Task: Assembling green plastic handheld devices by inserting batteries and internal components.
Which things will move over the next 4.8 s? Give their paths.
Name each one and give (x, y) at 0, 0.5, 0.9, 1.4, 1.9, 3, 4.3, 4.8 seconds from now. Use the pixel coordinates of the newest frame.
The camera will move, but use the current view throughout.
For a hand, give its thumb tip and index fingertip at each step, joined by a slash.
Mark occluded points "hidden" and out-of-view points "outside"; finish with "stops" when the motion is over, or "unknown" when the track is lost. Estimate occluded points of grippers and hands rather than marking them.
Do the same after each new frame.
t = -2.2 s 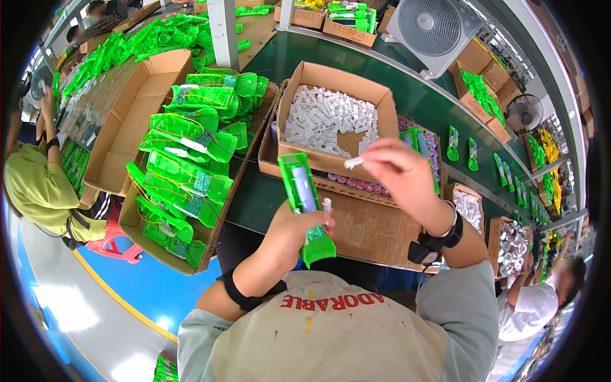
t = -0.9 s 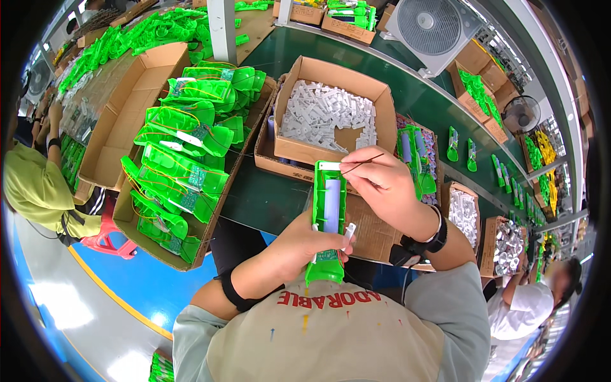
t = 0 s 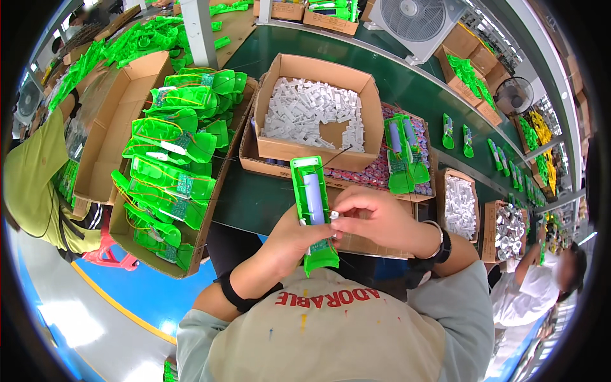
green plastic device housing: (314, 214) (332, 201) (382, 185) (429, 118) (440, 118) stops
green plastic device housing: (397, 155) (397, 155) (397, 155) (397, 155) (397, 155) (344, 218) (346, 240) (348, 240)
small white plastic piece: (305, 161) (312, 160) (340, 145) hidden hidden hidden hidden hidden
small white plastic piece: (334, 216) hidden hidden hidden hidden (369, 215) (347, 180) (337, 187)
left hand: (336, 228)/(336, 213) (330, 203)/(337, 201) (351, 202)/(366, 199) (329, 211)/(335, 207) (341, 213)/(347, 210) (340, 207)/(341, 201) (353, 230)/(352, 230) (354, 228)/(354, 227)
right hand: (338, 226)/(334, 219) (353, 241)/(348, 234) (387, 230)/(388, 229) (430, 130)/(431, 135) (408, 133)/(410, 140) (356, 232)/(352, 204) (363, 187)/(357, 178) (355, 198)/(351, 189)

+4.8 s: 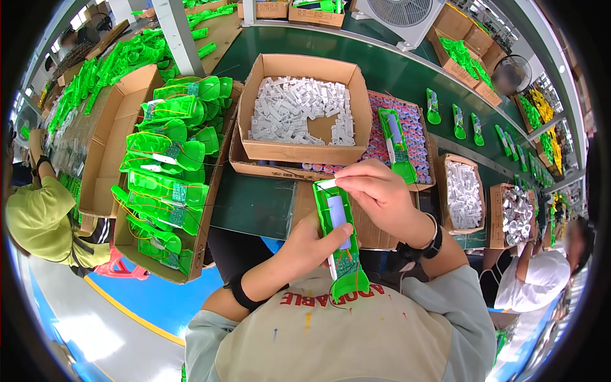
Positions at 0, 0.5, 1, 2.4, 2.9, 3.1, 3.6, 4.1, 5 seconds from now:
green plastic device housing: (340, 237) (341, 241) (345, 221) hidden (416, 93) stops
left hand: (348, 224)/(349, 222) (346, 228)/(348, 226) (346, 210)/(348, 213) (327, 216)/(328, 211) (329, 214)/(330, 209) (327, 212)/(328, 206) (325, 208)/(326, 204) (324, 203)/(325, 202) (309, 198)/(319, 206)
right hand: (347, 193)/(341, 184) (353, 190)/(336, 184) (362, 268)/(374, 261) (384, 85)/(383, 84) (359, 130)/(359, 129) (358, 137)/(356, 132) (355, 131)/(354, 124) (347, 114)/(351, 114) (332, 120)/(334, 118)

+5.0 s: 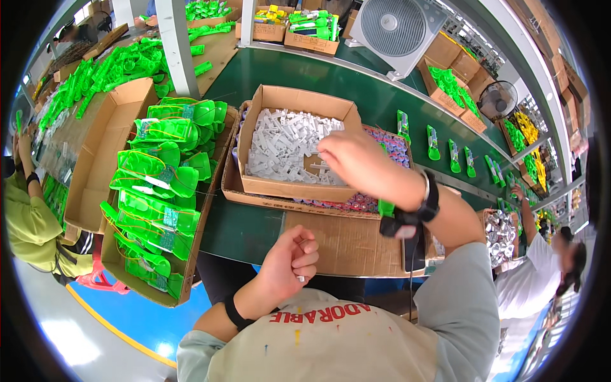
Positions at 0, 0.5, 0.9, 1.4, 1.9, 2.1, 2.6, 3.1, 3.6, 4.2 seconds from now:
green plastic device housing: (386, 204) (386, 204) (386, 204) (386, 204) (386, 204) (385, 175) (363, 222) (299, 259) (307, 260) (301, 260)
small white plastic piece: hidden hidden hidden hidden (423, 188) (406, 182) (396, 230) (373, 234) (348, 238) (318, 246)
small white plastic piece: (302, 278) (295, 260) (302, 225) stops
small white plastic piece: hidden hidden (317, 147) (304, 189) (292, 225) stops
left hand: (300, 229)/(310, 237) (277, 227)/(287, 231) (254, 219)/(272, 213) (288, 239)/(289, 230) (304, 246)/(310, 241) (314, 245)/(320, 242) (321, 243)/(332, 237) (289, 236)/(297, 232) (306, 245)/(307, 235) (304, 245)/(310, 234)
right hand: (326, 155)/(328, 153) (320, 161)/(325, 157) (326, 150)/(328, 150) (310, 239)/(308, 232) (402, 193)/(408, 177) (373, 191)/(400, 180) (362, 261)/(376, 222) (355, 242)/(347, 218) (340, 238)/(332, 227) (314, 254)/(299, 243)

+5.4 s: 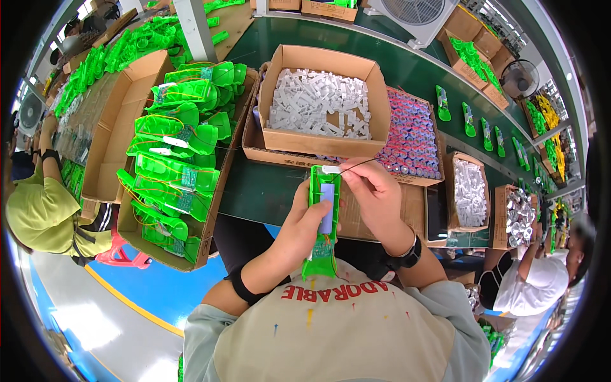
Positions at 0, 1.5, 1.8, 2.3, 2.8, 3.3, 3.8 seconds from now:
green plastic device housing: (322, 222) (306, 199) (299, 198) (421, 84) (424, 88) (440, 103) (440, 103)
green plastic device housing: hidden hidden hidden (154, 196) (154, 196) (165, 193) (149, 211)
small white plastic piece: (331, 169) (284, 154) (285, 149) hidden hidden hidden hidden
left hand: (328, 202)/(322, 179) (302, 181)/(304, 166) (301, 177)/(304, 158) (136, 199)/(135, 190) (137, 215)/(142, 205) (156, 197)/(155, 196) (130, 201)/(144, 188)
right hand: (347, 176)/(345, 168) (342, 213)/(341, 201) (352, 227)/(355, 221) (438, 114)/(439, 119) (426, 104)/(428, 104) (434, 112)/(435, 117) (433, 156)/(435, 154)

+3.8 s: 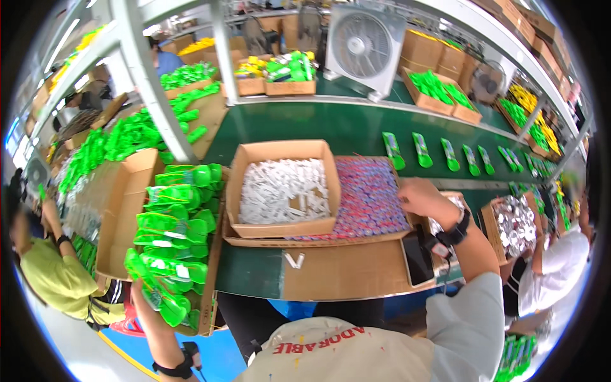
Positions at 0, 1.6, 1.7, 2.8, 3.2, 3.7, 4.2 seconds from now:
green plastic device housing: (157, 287) (261, 267) (261, 267) (269, 268) (271, 269) (270, 276) (254, 289)
lavender cylindrical battery: hidden (290, 290) (290, 291) (272, 268) (275, 265) (270, 267) (252, 277)
left hand: (141, 279)/(151, 270) (265, 272)/(263, 253) (264, 272)/(264, 253) (283, 279)/(271, 254) (284, 280)/(270, 253) (284, 293)/(269, 261) (242, 289)/(255, 274)
right hand: (404, 205)/(406, 202) (279, 289)/(283, 283) (278, 290)/(281, 285) (283, 290)/(277, 273) (284, 285)/(282, 270) (281, 297)/(279, 272) (310, 260)/(302, 251)

